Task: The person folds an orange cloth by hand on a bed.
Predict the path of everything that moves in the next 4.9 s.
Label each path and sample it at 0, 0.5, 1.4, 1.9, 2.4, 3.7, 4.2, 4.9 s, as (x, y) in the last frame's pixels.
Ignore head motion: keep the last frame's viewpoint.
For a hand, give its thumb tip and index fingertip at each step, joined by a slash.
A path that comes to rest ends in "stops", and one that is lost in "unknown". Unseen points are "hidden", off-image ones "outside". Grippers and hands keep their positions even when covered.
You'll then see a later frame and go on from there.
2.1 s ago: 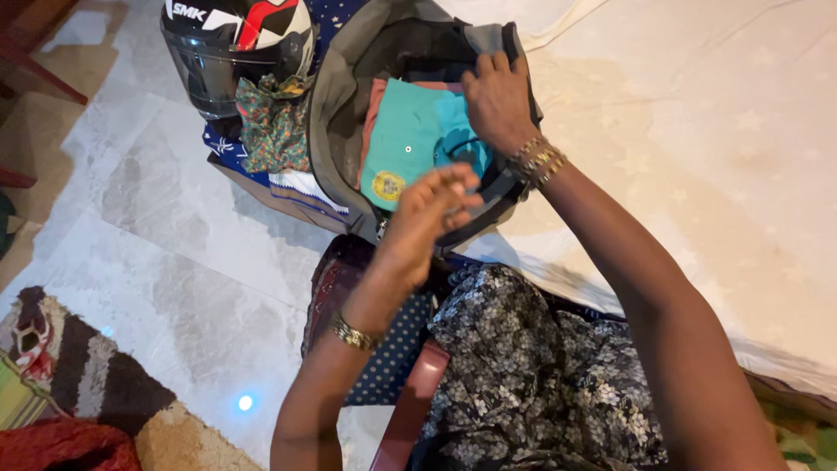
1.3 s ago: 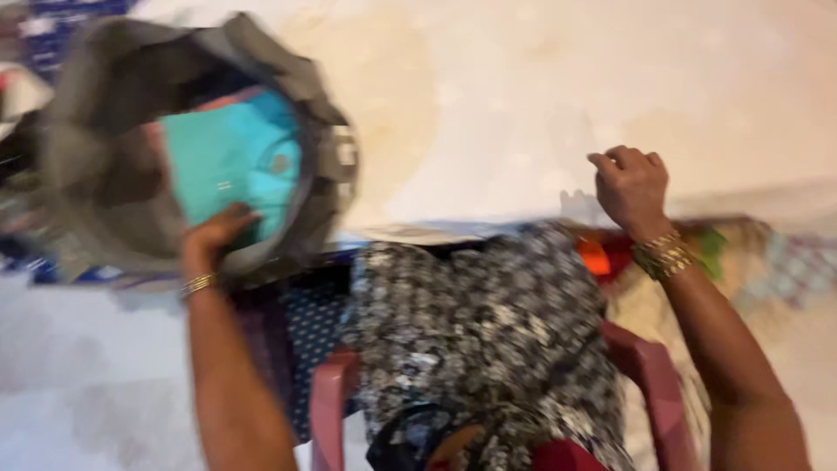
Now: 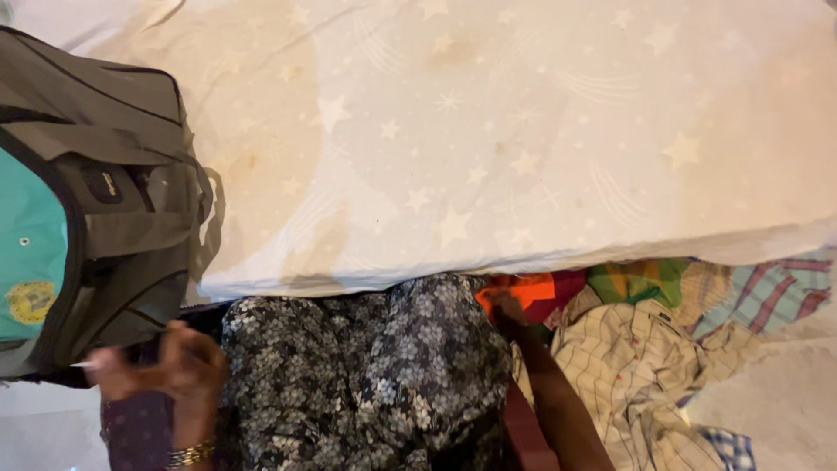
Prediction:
orange fringed cloth: (518, 290) (537, 316) (381, 153) (379, 98) (357, 170) outside outside outside
left hand: (168, 332)/(164, 321) (222, 335)/(222, 319) (295, 132)/(317, 138) (266, 219)/(272, 212) (270, 254)/(279, 260) unknown
right hand: (514, 298)/(523, 282) (518, 294)/(520, 279) (647, 10)/outside (595, 143)/(610, 145) (508, 198)/(513, 181) (663, 195)/(650, 179) (314, 380)/(294, 266) (532, 435)/(533, 432)

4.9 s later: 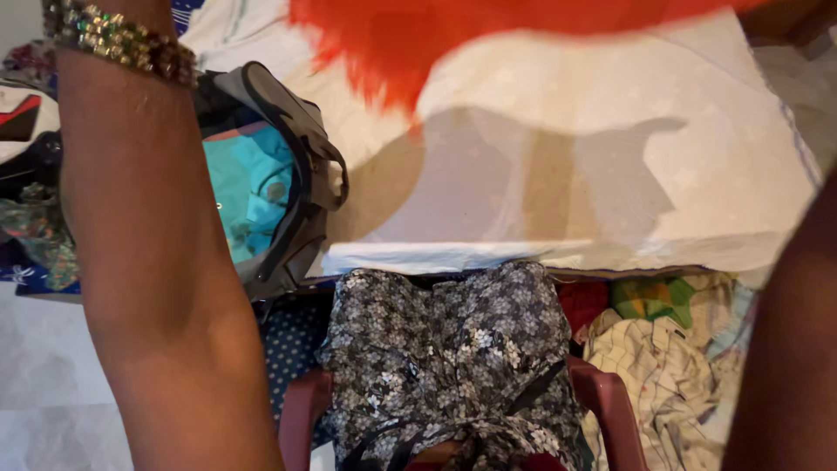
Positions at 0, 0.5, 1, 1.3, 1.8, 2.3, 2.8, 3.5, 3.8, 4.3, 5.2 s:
orange fringed cloth: (445, 20) (492, 64) (458, 108) (454, 101) stops
right hand: (573, 371)/(573, 372) (721, 114)/(700, 109) (599, 214)/(586, 194) (604, 212)/(605, 211) (482, 159)/(484, 135) (474, 142)/(487, 118) (502, 124)/(526, 111) (490, 123)/(512, 106) (487, 125)/(510, 108) (485, 124)/(507, 108) (414, 167)/(410, 136)

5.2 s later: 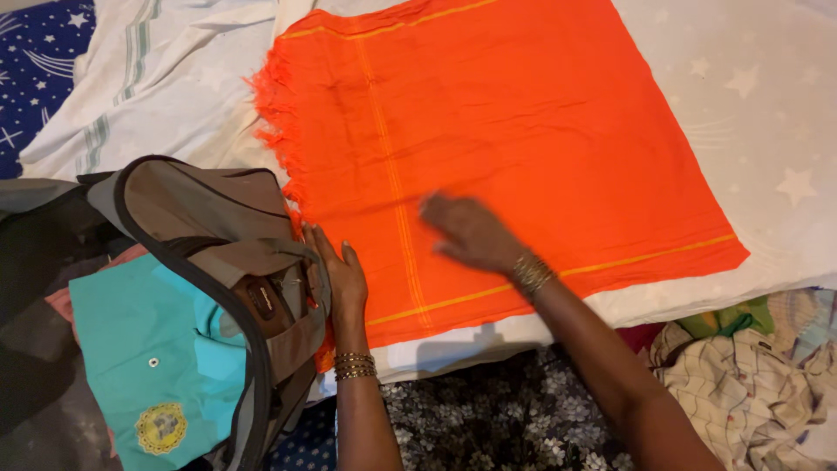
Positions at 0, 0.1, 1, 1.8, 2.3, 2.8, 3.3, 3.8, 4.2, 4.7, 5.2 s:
orange fringed cloth: (484, 154) (484, 154) (484, 154) (484, 154) (484, 154) (484, 154) (473, 163) (482, 168) stops
left hand: (344, 241)/(311, 223) (345, 241)/(311, 222) (457, 238)/(431, 208) (456, 240)/(432, 211) (458, 243)/(434, 213) (511, 281)/(505, 243) (526, 289)/(522, 287) (538, 297)/(534, 290) (539, 300)/(537, 288) (543, 314)/(547, 302) (544, 309)/(548, 302)
right hand: (437, 250)/(423, 211) (439, 257)/(422, 215) (448, 223)/(451, 187) (502, 197)/(516, 168) (542, 242)/(578, 209) (642, 244)/(681, 234) (681, 255)/(687, 247) (624, 277)/(633, 266) (634, 266)/(632, 257) (656, 287)/(661, 283) (603, 290)/(614, 268)

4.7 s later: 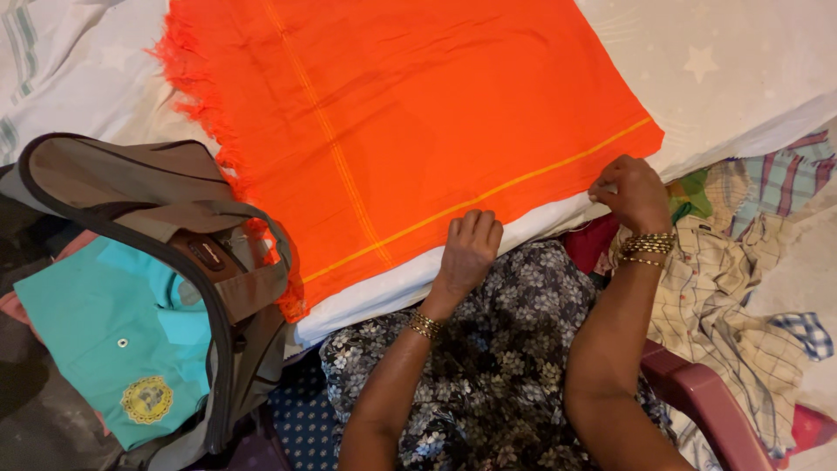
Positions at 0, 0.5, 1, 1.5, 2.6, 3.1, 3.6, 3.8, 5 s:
left hand: (492, 236)/(492, 225) (492, 232)/(493, 224) (489, 216)/(488, 212) (496, 233)/(498, 226) (503, 235)/(507, 229) (506, 244)/(512, 237) (510, 245)/(512, 241) (508, 248)/(512, 241) (483, 207)/(482, 209)
right hand: (595, 196)/(599, 191) (545, 206)/(552, 183) (551, 181)/(551, 174) (606, 177)/(605, 179) (641, 165)/(648, 140) (633, 156)/(645, 143) (658, 146)/(677, 121) (659, 146)/(671, 129) (618, 141)/(622, 99)

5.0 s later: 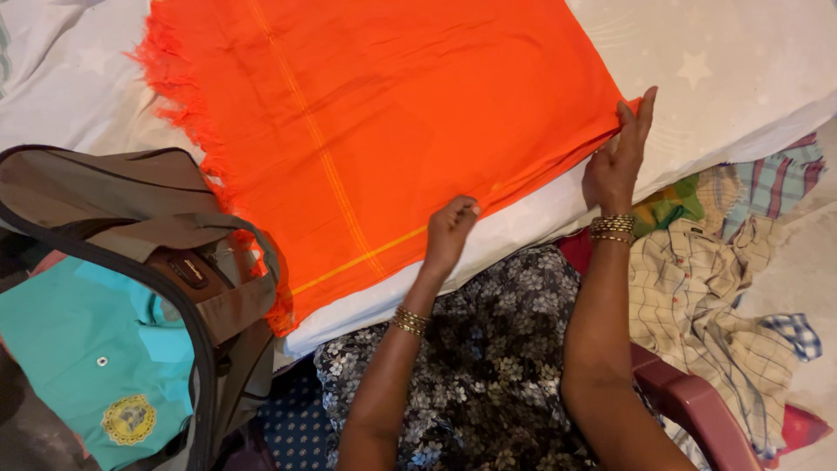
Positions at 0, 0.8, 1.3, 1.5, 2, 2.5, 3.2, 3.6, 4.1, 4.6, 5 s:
orange fringed cloth: (392, 107) (393, 103) (397, 95) (396, 92) (404, 77) (406, 124) (409, 152) (419, 141) (419, 148) (421, 155) (414, 145)
left hand: (479, 209)/(478, 211) (435, 201)/(432, 193) (441, 206)/(418, 190) (398, 198)/(394, 190) (294, 256)/(296, 250) (314, 332)/(309, 311) (358, 331)/(343, 316) (355, 332)/(328, 313) (377, 323)/(374, 320) (368, 334)/(365, 328) (343, 326)/(336, 320)
right hand: (614, 144)/(620, 100) (577, 151)/(572, 134) (578, 144)/(579, 134) (576, 144)/(582, 139) (593, 136)/(600, 140) (616, 173)/(617, 167) (473, 233)/(465, 227) (574, 187)/(571, 172) (550, 212)/(543, 202) (582, 209)/(579, 202) (618, 197)/(614, 190)

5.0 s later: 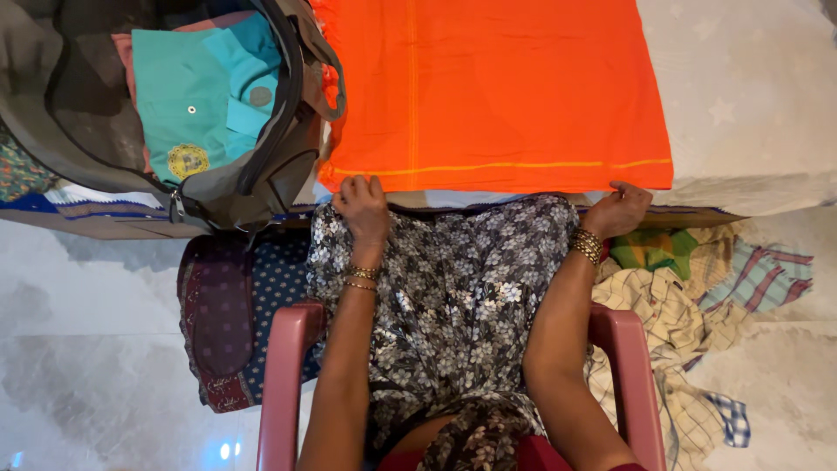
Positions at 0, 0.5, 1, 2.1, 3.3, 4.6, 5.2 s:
orange fringed cloth: (490, 65) (488, 56) (488, 56) (488, 56) (489, 55) (477, 121) (477, 121)
left hand: (374, 187)/(372, 178) (429, 175)/(421, 148) (396, 174)/(386, 142) (380, 173)/(357, 149) (338, 173)/(317, 162) (393, 102)/(375, 77) (367, 35)/(347, 14)
right hand: (618, 194)/(617, 186) (553, 158)/(578, 140) (590, 139)/(626, 131) (634, 142)/(665, 121) (670, 157)/(684, 154) (526, 118)/(532, 93) (564, 10)/outside

